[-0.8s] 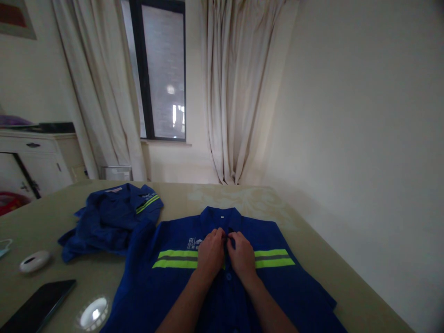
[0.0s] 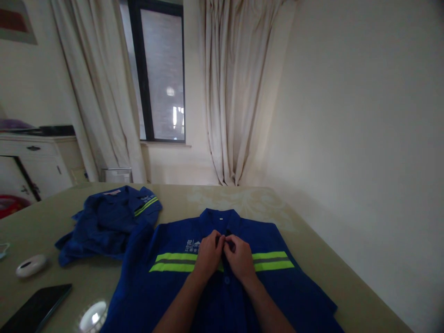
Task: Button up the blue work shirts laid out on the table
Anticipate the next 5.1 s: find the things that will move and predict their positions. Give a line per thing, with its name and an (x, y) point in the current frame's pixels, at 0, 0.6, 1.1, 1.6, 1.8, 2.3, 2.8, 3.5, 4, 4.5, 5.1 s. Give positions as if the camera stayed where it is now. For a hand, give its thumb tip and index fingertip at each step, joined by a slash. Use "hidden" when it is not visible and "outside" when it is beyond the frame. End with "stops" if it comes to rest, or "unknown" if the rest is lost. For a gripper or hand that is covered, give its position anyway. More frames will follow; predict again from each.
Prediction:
blue work shirt with wide reflective stripe: (224, 277) (223, 278) (224, 278) (224, 279) (224, 279) (225, 279) (225, 288) (214, 303) (208, 303) (188, 302) (215, 295)
left hand: (222, 236)/(223, 242) (222, 238)/(223, 242) (222, 238)/(223, 240) (221, 241)/(226, 240) (220, 242)/(226, 240) (222, 237)/(225, 239) (230, 251)/(229, 251) outside outside outside/(264, 299) (266, 332)/(259, 289)
right hand: (226, 241)/(222, 243) (228, 241)/(224, 242) (228, 240)/(226, 243) (227, 238)/(226, 241) (227, 236)/(225, 241) (239, 231)/(238, 227) (297, 247)/(299, 252) (299, 267)/(294, 257) (283, 273)/(274, 255) outside/(239, 299) (303, 243)/(294, 231)

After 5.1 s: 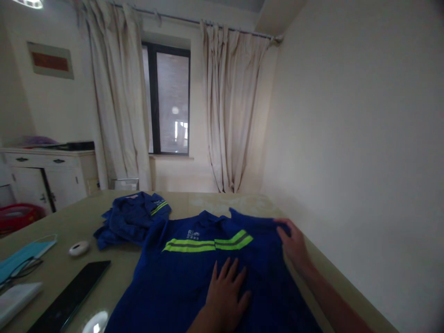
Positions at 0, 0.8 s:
left hand: (252, 292)/(249, 267) (229, 318)/(236, 287)
right hand: (279, 228)/(274, 222) (242, 322)/(237, 283)

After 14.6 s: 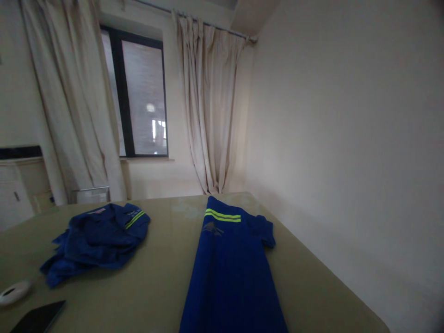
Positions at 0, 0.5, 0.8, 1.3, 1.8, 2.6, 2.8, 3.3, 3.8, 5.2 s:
blue work shirt with wide reflective stripe: hidden hidden hidden (232, 250) (235, 224) (243, 209) stops
blue work shirt with narrow reflective stripe: (99, 240) (99, 240) (99, 240) (99, 240) (99, 240) (186, 263) (189, 271) (193, 299) (196, 299) (179, 320)

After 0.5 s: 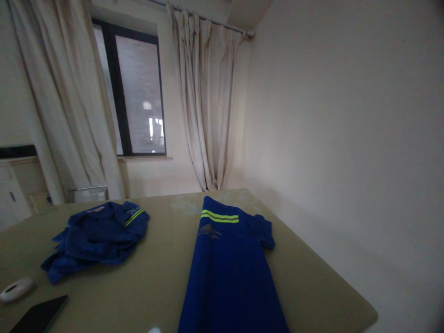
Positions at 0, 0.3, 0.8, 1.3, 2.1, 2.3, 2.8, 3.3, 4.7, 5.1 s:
blue work shirt with wide reflective stripe: hidden hidden (231, 243) (234, 219) (241, 205) stops
blue work shirt with narrow reflective stripe: (99, 237) (99, 237) (99, 237) (99, 237) (187, 257) (190, 265) (194, 290) (197, 290) (181, 309) (185, 305)

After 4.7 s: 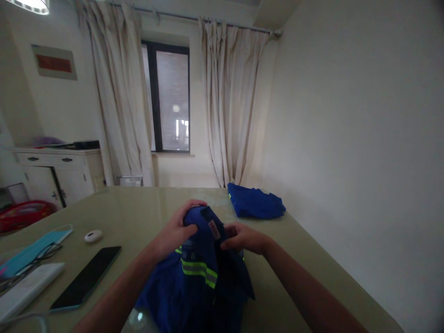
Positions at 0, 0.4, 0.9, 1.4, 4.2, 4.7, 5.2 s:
blue work shirt with narrow reflective stripe: (198, 273) (201, 270) (193, 244) (216, 223) hidden hidden (212, 240)
left hand: (196, 227)/(204, 204) (214, 231)/(219, 211) unknown
right hand: (222, 248)/(215, 238) (216, 198)/(216, 200) (209, 250)/(204, 235) (243, 161)/(242, 161) unknown

